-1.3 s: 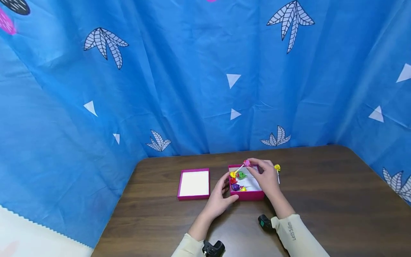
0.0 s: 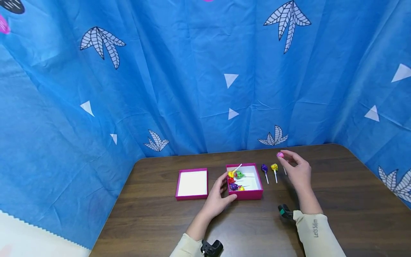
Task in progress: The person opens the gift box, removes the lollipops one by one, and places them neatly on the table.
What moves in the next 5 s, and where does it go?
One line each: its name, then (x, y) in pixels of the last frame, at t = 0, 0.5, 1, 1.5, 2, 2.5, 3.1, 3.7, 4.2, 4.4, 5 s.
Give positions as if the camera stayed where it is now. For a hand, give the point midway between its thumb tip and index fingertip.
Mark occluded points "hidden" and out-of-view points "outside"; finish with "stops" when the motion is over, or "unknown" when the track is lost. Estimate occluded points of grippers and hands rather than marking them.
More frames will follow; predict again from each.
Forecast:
pink lollipop: (281, 156) (286, 164) (285, 167) stops
right hand: (282, 154) (289, 161) (287, 165) (286, 167) (286, 166) (287, 166) (292, 163) (290, 156) (277, 153) (269, 159) (251, 177)

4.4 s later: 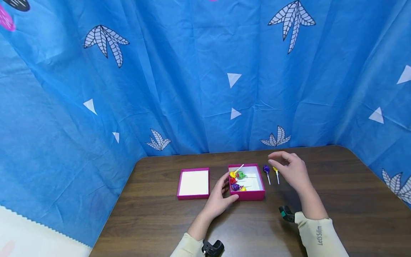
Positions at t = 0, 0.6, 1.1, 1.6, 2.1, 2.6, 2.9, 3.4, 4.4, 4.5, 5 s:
yellow lollipop: (243, 189) (243, 189) (243, 189) (243, 189) (242, 189) (242, 189) (242, 188) (241, 185) (257, 163) (260, 162) (282, 156)
right hand: (271, 159) (253, 178) (244, 185) (241, 187) (241, 189) (241, 191) (242, 190) (242, 185) (260, 163) (263, 161) (287, 154)

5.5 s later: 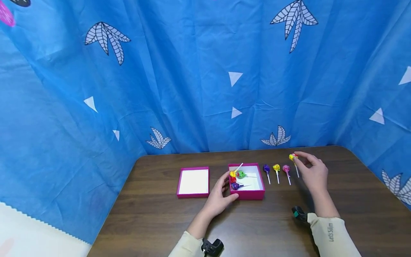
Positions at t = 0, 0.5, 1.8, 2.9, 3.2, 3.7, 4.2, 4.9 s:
yellow lollipop: (292, 158) (298, 164) (296, 170) stops
right hand: (298, 156) (303, 161) (300, 168) (300, 167) (300, 168) (303, 164) (307, 156) (280, 154)

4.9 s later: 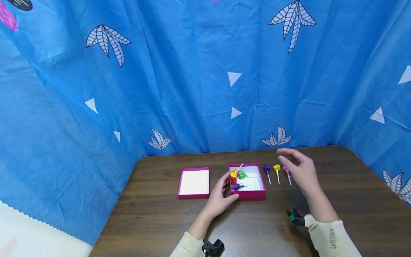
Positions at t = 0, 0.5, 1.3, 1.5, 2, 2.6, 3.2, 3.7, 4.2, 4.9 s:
red lollipop: (232, 181) (232, 181) (232, 181) (232, 181) (232, 181) hidden hidden hidden (236, 184) (248, 169)
right hand: (280, 154) (254, 172) (239, 186) (239, 188) (239, 191) (237, 194) (235, 194) (235, 194) (236, 186) (250, 170)

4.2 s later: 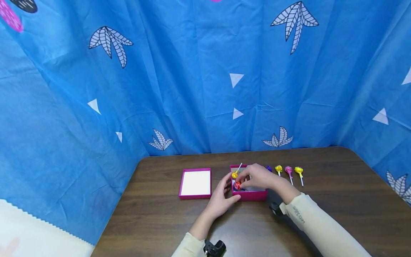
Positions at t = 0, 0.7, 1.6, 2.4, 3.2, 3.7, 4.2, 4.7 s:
red lollipop: (238, 185) (250, 170) (292, 156) (308, 161) (312, 169) stops
right hand: (238, 187) (252, 171) (297, 158) (314, 162) (319, 171) stops

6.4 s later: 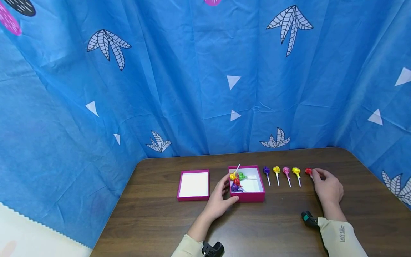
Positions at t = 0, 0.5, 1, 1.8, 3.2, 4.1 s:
right hand: (319, 171) (322, 169) (321, 164) (299, 154) (245, 180) (237, 182)

